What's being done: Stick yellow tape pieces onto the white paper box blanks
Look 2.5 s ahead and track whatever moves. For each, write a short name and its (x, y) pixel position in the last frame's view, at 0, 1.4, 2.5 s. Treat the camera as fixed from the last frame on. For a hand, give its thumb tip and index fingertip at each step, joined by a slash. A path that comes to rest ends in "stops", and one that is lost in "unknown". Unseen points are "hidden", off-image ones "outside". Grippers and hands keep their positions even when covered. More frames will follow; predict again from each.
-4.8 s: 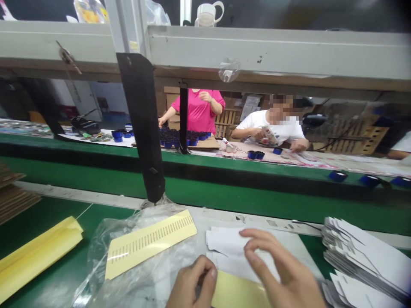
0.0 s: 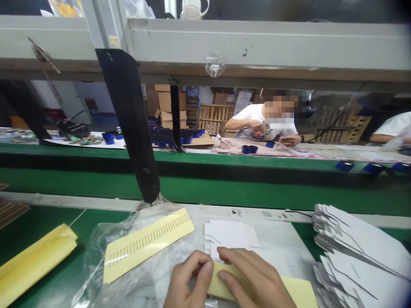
yellow backing sheet: (263, 288) (246, 287) (262, 293)
left hand: (212, 258)/(213, 274) (220, 268)/(218, 280) (219, 273)/(217, 285)
right hand: (226, 269)/(218, 252) (246, 249)/(247, 254) (217, 231)/(217, 233)

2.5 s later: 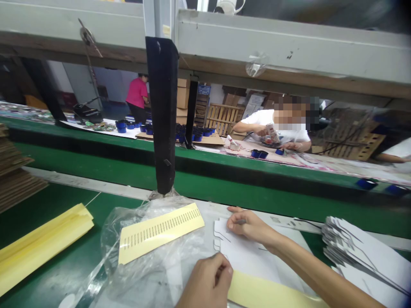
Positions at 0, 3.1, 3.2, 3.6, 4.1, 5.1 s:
yellow backing sheet: (270, 293) (290, 294) stops
stack of white box blanks: (366, 288) outside outside outside outside outside
right hand: (229, 228)/(228, 231) outside outside outside outside outside

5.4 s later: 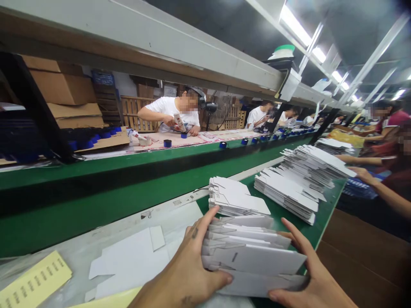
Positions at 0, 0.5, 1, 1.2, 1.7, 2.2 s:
stack of white box blanks: (252, 258) (246, 257) (244, 249) (240, 251) (241, 246) (241, 239)
left hand: (222, 281)/(211, 209) (228, 291)/(210, 212) (234, 285)/(216, 217) (225, 283)/(211, 215) (229, 285)/(203, 205) unknown

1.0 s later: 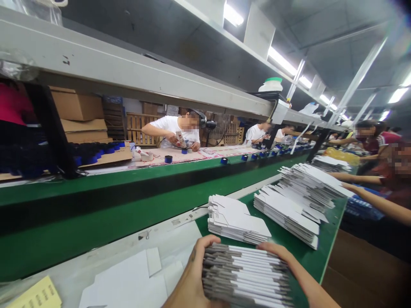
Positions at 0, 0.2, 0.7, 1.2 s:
stack of white box blanks: (245, 276) (241, 279) (242, 274) (242, 266)
left hand: outside/(216, 240) outside/(211, 237) outside/(203, 226) unknown

